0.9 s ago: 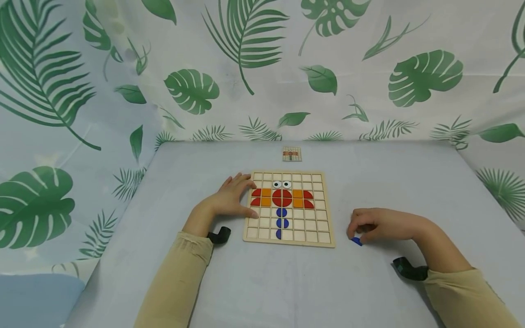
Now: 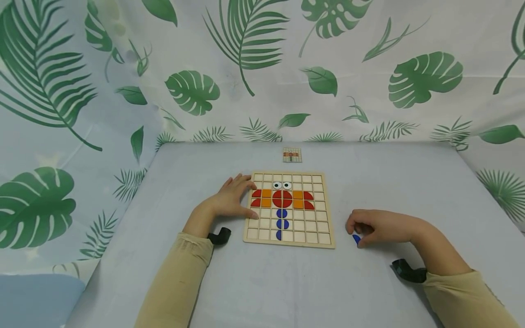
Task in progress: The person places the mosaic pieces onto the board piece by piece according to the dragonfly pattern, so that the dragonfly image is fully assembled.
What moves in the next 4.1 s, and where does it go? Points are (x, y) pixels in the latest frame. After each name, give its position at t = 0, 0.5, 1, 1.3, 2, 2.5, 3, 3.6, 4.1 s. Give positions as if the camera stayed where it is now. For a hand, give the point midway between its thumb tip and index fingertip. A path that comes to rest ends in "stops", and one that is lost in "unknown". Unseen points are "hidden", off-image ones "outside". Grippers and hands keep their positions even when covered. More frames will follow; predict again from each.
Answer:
wooden tile with blue semicircle: (358, 239) (354, 236) (331, 221) (312, 218) (288, 229) (289, 232) stops
right hand: (361, 239) (360, 236) (339, 223) (321, 219) (297, 230) (294, 234) (298, 233) (296, 230) unknown

